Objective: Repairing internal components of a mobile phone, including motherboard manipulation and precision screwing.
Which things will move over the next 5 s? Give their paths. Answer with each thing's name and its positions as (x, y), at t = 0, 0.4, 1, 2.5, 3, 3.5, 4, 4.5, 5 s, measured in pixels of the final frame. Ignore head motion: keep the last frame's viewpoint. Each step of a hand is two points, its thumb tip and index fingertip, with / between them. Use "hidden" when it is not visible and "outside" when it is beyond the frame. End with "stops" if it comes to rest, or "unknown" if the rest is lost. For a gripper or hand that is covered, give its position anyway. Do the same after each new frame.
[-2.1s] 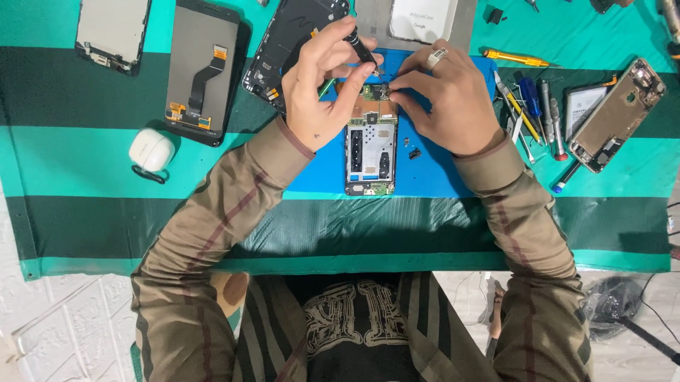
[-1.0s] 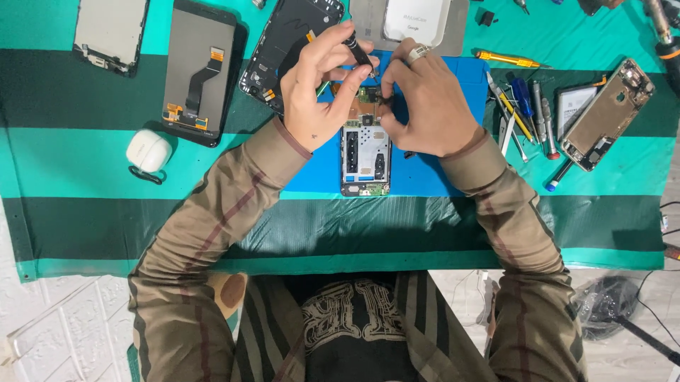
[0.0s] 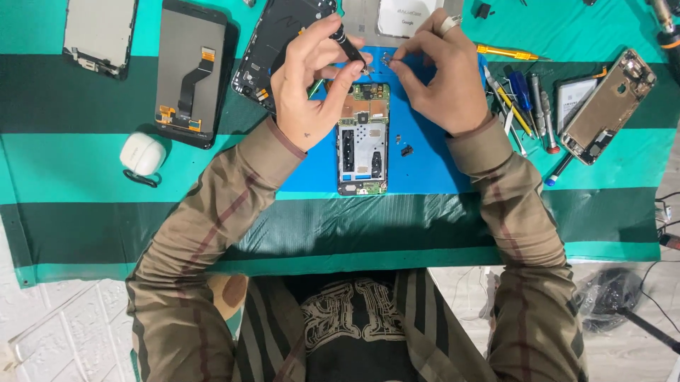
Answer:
black precision screwdriver: (350, 49) (362, 67) (414, 61) hidden hidden hidden hidden hidden hidden
dark metal connector cover: hidden hidden hidden hidden hidden (379, 90) (365, 58) (361, 60) hidden
left hand: (355, 70)/(335, 31) (367, 82)/(350, 46) (382, 102)/(370, 87) (381, 102)/(373, 84) (377, 89)/(370, 85) (378, 82)/(366, 84) (364, 65)/(365, 55) (360, 60)/(355, 50) (387, 140)/(364, 79)
right hand: (389, 59)/(400, 58) (372, 96)/(379, 64) (424, 90)/(429, 70) (392, 89)/(383, 77) (383, 96)/(381, 82) stops

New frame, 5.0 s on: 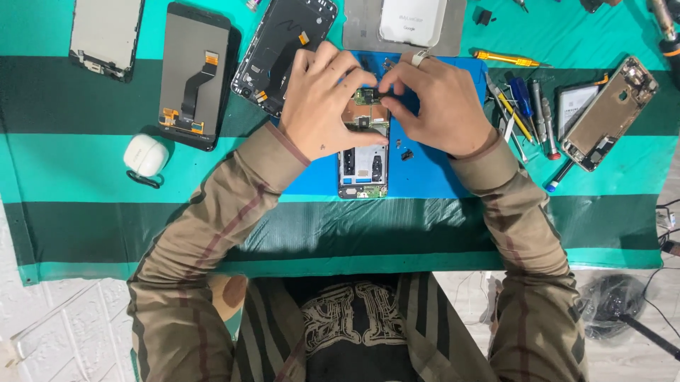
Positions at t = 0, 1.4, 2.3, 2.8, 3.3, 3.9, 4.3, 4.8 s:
left hand: (389, 143)/(367, 82) (389, 143)/(355, 87) (388, 141)/(356, 88) (389, 145)/(365, 86) (390, 143)/(371, 82) (389, 131)/(377, 80) (387, 128)/(380, 85) (386, 124)/(378, 79)
right hand: (384, 98)/(383, 88) (381, 91)/(379, 94) (387, 90)/(380, 97) (400, 71)/(392, 76) (414, 60)/(413, 53) (409, 159)/(416, 160) (416, 149)/(407, 147) (417, 149)/(409, 143)

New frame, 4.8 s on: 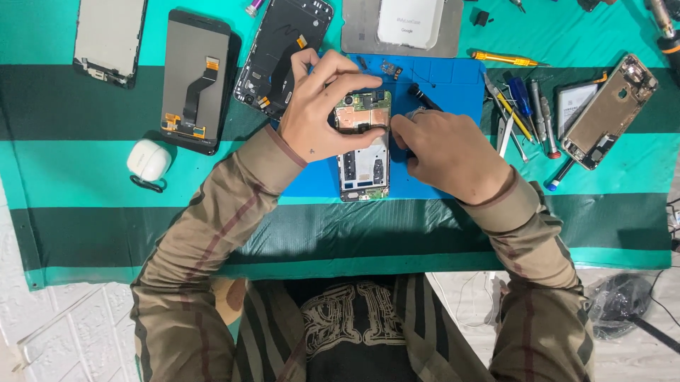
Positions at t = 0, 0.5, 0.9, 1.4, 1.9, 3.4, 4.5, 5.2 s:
opened phone with exposed motherboard: (364, 146) (366, 146) (367, 144) (366, 143) (366, 137) (362, 127) (359, 137) (360, 141)
small black phone module: hidden hidden hidden (407, 96) (401, 83) (389, 72) (386, 103) (382, 107)
left hand: (385, 126)/(377, 82) (381, 128)/(365, 88) (383, 129)/(364, 91) (381, 123)/(367, 85) (371, 110)/(364, 60) (366, 96)/(350, 54) (376, 112)/(352, 76) (377, 111)/(375, 106)
right hand: (418, 150)/(409, 144) (421, 147)/(410, 139) (429, 112)/(421, 112) (409, 98)/(417, 91) (399, 91)/(408, 88) (390, 93)/(396, 71) (380, 117)/(396, 99) (383, 119)/(396, 107)

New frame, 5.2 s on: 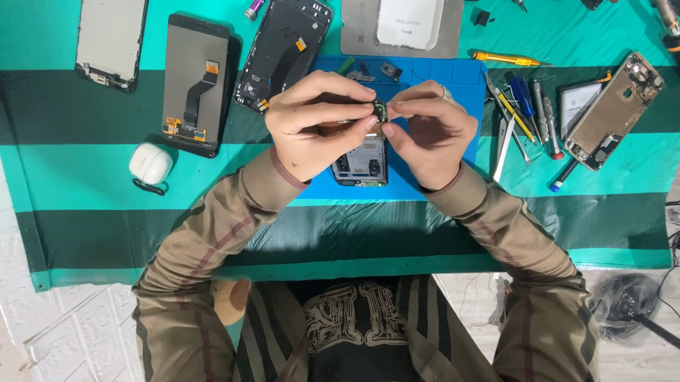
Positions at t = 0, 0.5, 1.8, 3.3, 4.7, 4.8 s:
small black phone module: (380, 110) (378, 110) (378, 110) (376, 119) (377, 127) (377, 127)
left hand: (375, 115)/(373, 111) (375, 117)/(377, 112) (373, 120)/(373, 113) (370, 113)/(375, 120) (373, 124)/(371, 129) (374, 125)/(373, 130)
right hand: (381, 122)/(394, 111) (380, 123)/(386, 116) (381, 122)/(385, 117) (377, 129)/(382, 131) stops

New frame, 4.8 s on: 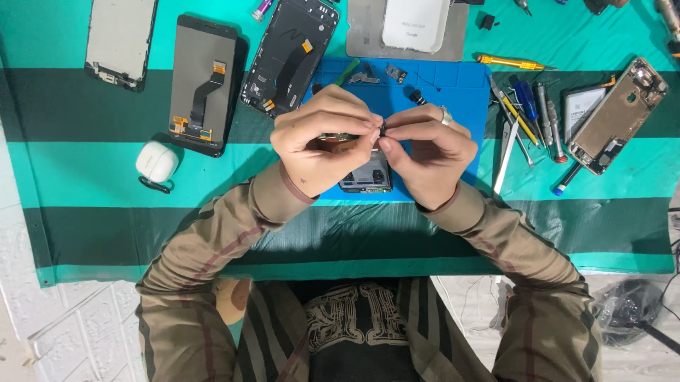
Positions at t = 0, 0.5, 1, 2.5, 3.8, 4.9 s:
opened phone with exposed motherboard: (362, 159) (355, 156) (353, 166) (354, 151) (354, 152) (346, 152)
small black phone module: (382, 129) (384, 137) (388, 149) (384, 132) (386, 131) (389, 204)
left hand: (379, 127)/(379, 132) (378, 138)/(360, 123) (389, 155)/(375, 147) (374, 129)/(376, 127) (385, 133)/(381, 136) (377, 223)/(388, 235)
right hand: (382, 136)/(387, 136) (386, 144)/(413, 126) (394, 152)/(428, 131) (382, 145)/(392, 142) (387, 138)/(401, 138) (390, 211)/(395, 208)

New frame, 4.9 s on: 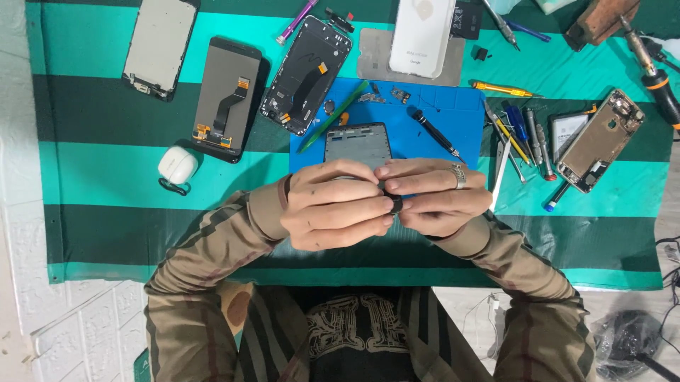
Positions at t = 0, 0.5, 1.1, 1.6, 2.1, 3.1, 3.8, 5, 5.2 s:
opened phone with exposed motherboard: (358, 155) (358, 151) (367, 141) (423, 102) (423, 93) (382, 135) (367, 153) (370, 160) (370, 161)
small black phone module: (395, 203) (396, 187) (398, 129) (471, 73) (477, 54) (409, 94) (394, 113) hidden hidden
left hand: (386, 214)/(396, 224) (373, 208)/(392, 216) (399, 131)/(389, 112) (374, 102)/(349, 112) (342, 171)/(349, 191) (372, 151)/(374, 97) (357, 143)/(362, 111) (362, 154)/(371, 122) (364, 154)/(372, 123)
right hand: (394, 213)/(400, 211) (389, 194)/(395, 190) (400, 139)/(410, 141) (467, 91)/(477, 93) (466, 75)/(474, 68) (410, 104)/(421, 95) (393, 120)/(401, 113) (386, 136)/(391, 129) (388, 137)/(392, 129)

